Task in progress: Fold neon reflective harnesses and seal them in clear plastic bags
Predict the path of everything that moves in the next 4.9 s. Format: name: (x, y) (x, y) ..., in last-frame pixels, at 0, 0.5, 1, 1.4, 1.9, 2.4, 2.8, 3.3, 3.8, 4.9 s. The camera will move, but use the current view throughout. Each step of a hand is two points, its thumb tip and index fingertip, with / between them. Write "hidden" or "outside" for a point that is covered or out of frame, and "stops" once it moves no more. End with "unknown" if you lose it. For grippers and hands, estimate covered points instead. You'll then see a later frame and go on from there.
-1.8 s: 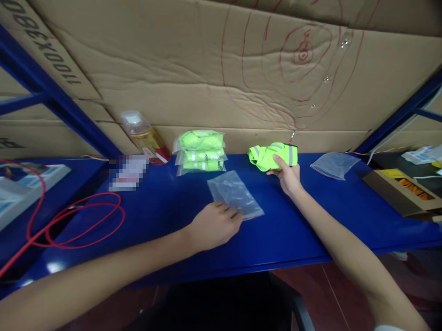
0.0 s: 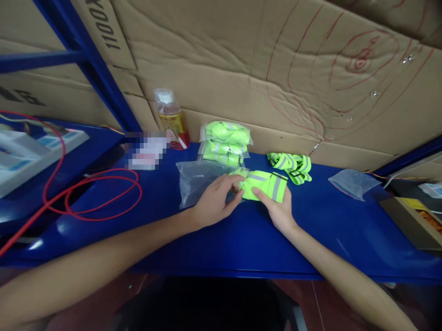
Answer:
neon reflective harness: (261, 186) (250, 197) (250, 204) (245, 209) (243, 213) (256, 199) (249, 211) (250, 210) (251, 202) (225, 194)
clear plastic zip bag: (200, 180) (208, 178) (212, 171) (208, 172) (208, 166) (210, 172) (218, 181) (217, 185) (214, 189) (220, 194)
left hand: (240, 192)/(244, 182) (239, 196)/(237, 166) (234, 189)/(242, 173) (232, 184)/(235, 180) (234, 189)/(240, 181) (233, 194)/(245, 180) (233, 190)/(241, 183) (235, 200)/(245, 185) (243, 211)/(247, 187) (240, 205)/(252, 194)
right hand: (254, 188)/(263, 180) (250, 210)/(253, 193) (255, 210)/(244, 204) (249, 212)/(240, 211) (247, 212)/(237, 211) (255, 207)/(254, 192) (251, 216)/(247, 203) (251, 215)/(248, 202) (248, 210)/(251, 193) (247, 215)/(240, 210)

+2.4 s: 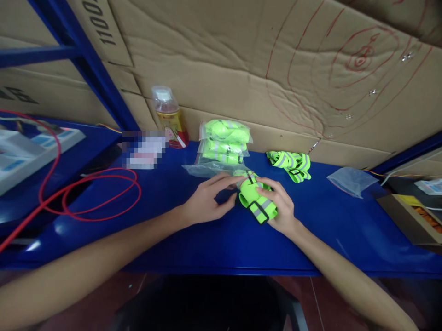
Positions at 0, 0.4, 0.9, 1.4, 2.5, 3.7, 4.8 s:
neon reflective harness: (256, 198) (250, 210) (251, 208) (252, 201) (226, 193) (234, 214) (230, 214)
clear plastic zip bag: (211, 171) (219, 180) (218, 184) (215, 188) (222, 192) (233, 214) (228, 215)
left hand: (234, 193)/(246, 179) (234, 188)/(242, 182) (236, 199)/(246, 183) (244, 210)/(247, 186) (241, 204)/(253, 193) (239, 177)/(236, 187) (231, 177)/(226, 185)
right hand: (256, 205)/(255, 191) (252, 215)/(248, 202) (252, 214)/(248, 200) (249, 209)/(251, 192) (248, 214)/(241, 209) (242, 181)/(241, 187) (244, 181)/(246, 192)

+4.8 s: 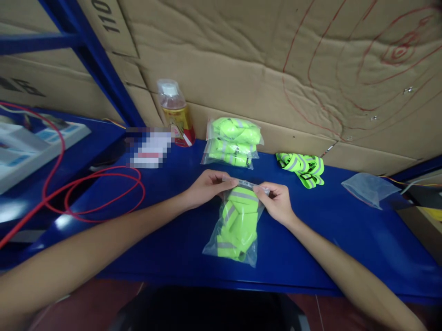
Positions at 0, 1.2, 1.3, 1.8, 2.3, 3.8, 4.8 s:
neon reflective harness: (237, 222) (240, 216) (240, 219) (240, 221) (240, 227) (243, 245) (243, 249)
clear plastic zip bag: (235, 223) (238, 216) (238, 219) (238, 221) (239, 227) (241, 245) (241, 249)
left hand: (240, 182)/(233, 189) (235, 176)/(225, 184) (236, 178)/(224, 186) (239, 182)/(228, 189) (240, 186)/(231, 192) (236, 199)/(232, 200) (239, 204)/(232, 206)
right hand: (253, 187)/(255, 198) (261, 184)/(258, 188) (260, 185)/(257, 190) (259, 186)/(257, 192) (254, 191)/(253, 194) (246, 205)/(249, 205) (244, 206)/(246, 210)

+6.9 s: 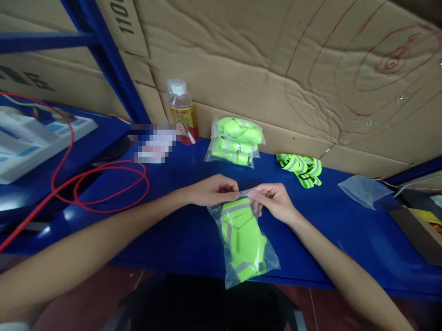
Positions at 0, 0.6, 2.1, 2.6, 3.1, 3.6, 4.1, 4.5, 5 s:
neon reflective harness: (243, 237) (248, 233) (252, 228) (258, 229) (255, 236) (252, 241) (246, 243) stops
clear plastic zip bag: (243, 237) (248, 233) (252, 230) (258, 230) (254, 237) (252, 240) (245, 243) stops
right hand: (249, 194)/(249, 200) (252, 190)/(251, 197) (250, 189)/(249, 193) (254, 187)/(256, 193) (250, 196)/(251, 200) (255, 197)/(252, 199) (248, 202)/(248, 205) (249, 199)/(248, 204) (246, 199)/(246, 202)

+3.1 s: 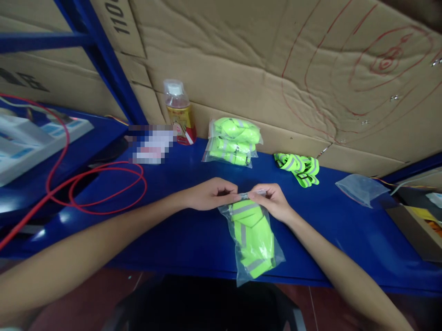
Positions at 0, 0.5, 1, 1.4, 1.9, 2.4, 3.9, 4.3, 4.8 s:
neon reflective harness: (253, 235) (250, 241) (244, 243) (244, 240) (243, 243) (242, 242) (238, 237) (241, 236) (241, 239)
clear plastic zip bag: (252, 236) (249, 240) (243, 243) (242, 240) (241, 244) (241, 242) (238, 237) (241, 236) (241, 239)
left hand: (243, 197)/(225, 203) (241, 197)/(228, 204) (242, 197)/(235, 202) (240, 195)/(234, 197) (241, 198)/(234, 201) (240, 199)/(235, 201) (239, 195)/(229, 202) (240, 194)/(228, 202) (242, 199)/(230, 206)

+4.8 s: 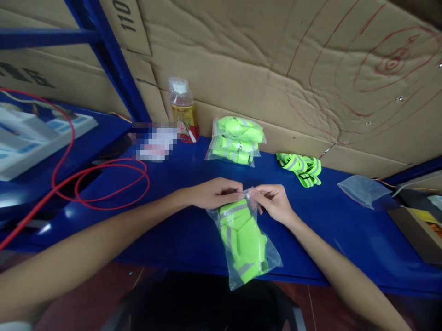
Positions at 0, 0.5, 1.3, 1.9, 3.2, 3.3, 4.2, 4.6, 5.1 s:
neon reflective harness: (244, 237) (244, 240) (243, 235) (242, 199) (250, 187) (246, 189) (282, 102) (234, 116) (237, 118)
clear plastic zip bag: (244, 237) (244, 240) (243, 234) (240, 199) (250, 189) (246, 191) (278, 99) (231, 115) (235, 117)
left hand: (246, 197)/(233, 204) (248, 197)/(244, 208) (248, 189)/(235, 200) (235, 166)/(228, 175) (246, 217)/(251, 171) (247, 217)/(249, 169) (240, 209)/(250, 202) (235, 213)/(239, 218) (237, 209)/(241, 216)
right hand: (249, 192)/(245, 199) (247, 193)/(246, 199) (253, 187)/(248, 199) (255, 203)/(249, 187) (279, 203)/(261, 163) unknown

